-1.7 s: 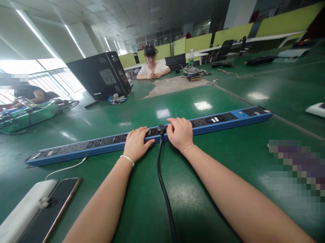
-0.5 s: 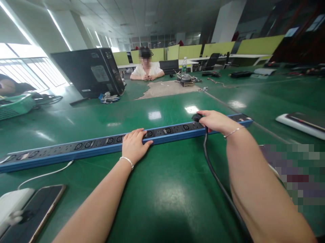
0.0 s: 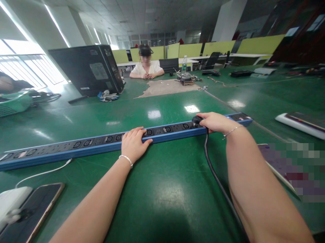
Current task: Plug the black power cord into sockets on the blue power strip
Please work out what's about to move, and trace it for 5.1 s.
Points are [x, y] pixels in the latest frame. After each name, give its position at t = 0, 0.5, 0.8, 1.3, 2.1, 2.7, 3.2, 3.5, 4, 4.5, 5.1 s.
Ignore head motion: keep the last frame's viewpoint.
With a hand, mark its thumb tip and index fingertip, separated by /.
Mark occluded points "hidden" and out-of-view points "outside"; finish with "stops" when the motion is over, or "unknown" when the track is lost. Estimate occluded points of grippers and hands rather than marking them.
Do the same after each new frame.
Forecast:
black power cord with plug: [214, 175] [217, 175] [218, 175] [214, 174] [236, 172] [238, 173] [238, 174] [238, 175] [237, 175] [241, 174] [245, 173]
right hand: [201, 124]/[196, 116] [202, 126]/[196, 118] [201, 127]/[195, 117] [196, 124]/[193, 118] [221, 116]/[222, 114] [225, 117]/[225, 115] [223, 119]/[223, 116] stops

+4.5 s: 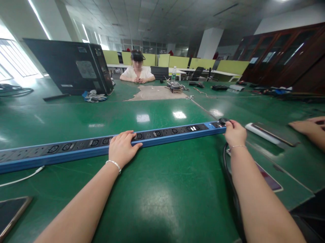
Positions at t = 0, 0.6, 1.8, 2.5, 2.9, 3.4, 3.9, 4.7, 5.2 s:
black power cord with plug: [221, 175] [224, 174] [225, 171] [221, 173] [219, 173] [219, 174] [219, 173] [217, 171] [214, 171]

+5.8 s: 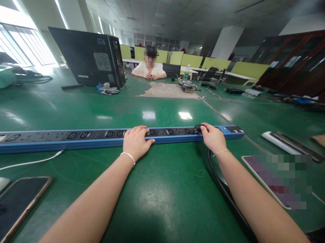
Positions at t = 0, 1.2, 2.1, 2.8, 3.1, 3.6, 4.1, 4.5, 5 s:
black power cord with plug: [217, 177] [217, 186] [189, 187] [189, 189] [189, 190] [189, 190] [188, 190] [185, 191] [185, 192]
right hand: [203, 126]/[201, 125] [209, 125]/[209, 121] [167, 128]/[167, 127] [163, 129]/[164, 132] [163, 128]/[164, 131] [164, 127]/[167, 130] [164, 128]/[166, 129] [160, 131]/[163, 129] [161, 131]/[164, 129]

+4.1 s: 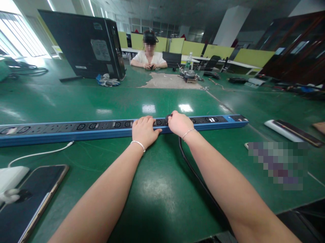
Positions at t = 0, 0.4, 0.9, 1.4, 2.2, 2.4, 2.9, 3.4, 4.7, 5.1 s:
black power cord with plug: [196, 174] [192, 175] [193, 176] [187, 176] [179, 175] [180, 175] [178, 174] [177, 169] [115, 181] [105, 183]
left hand: [160, 130]/[156, 122] [160, 129]/[155, 121] [160, 130]/[155, 121] [159, 126]/[156, 121] [171, 122]/[168, 124] [172, 121]/[169, 123] [171, 122]/[167, 123] [164, 100]/[154, 98] [109, 115]/[105, 116] [99, 118]/[96, 119]

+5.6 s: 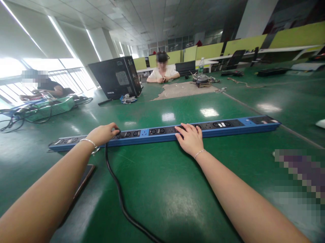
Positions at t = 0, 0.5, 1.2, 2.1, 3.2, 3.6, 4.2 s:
black power cord with plug: [118, 185] [118, 185] [118, 188] [120, 182] [137, 182] [139, 183] [143, 185]
left hand: [119, 131]/[117, 131] [119, 132]/[117, 132] [121, 133]/[118, 133] [111, 121]/[110, 122] [144, 128]/[142, 129] stops

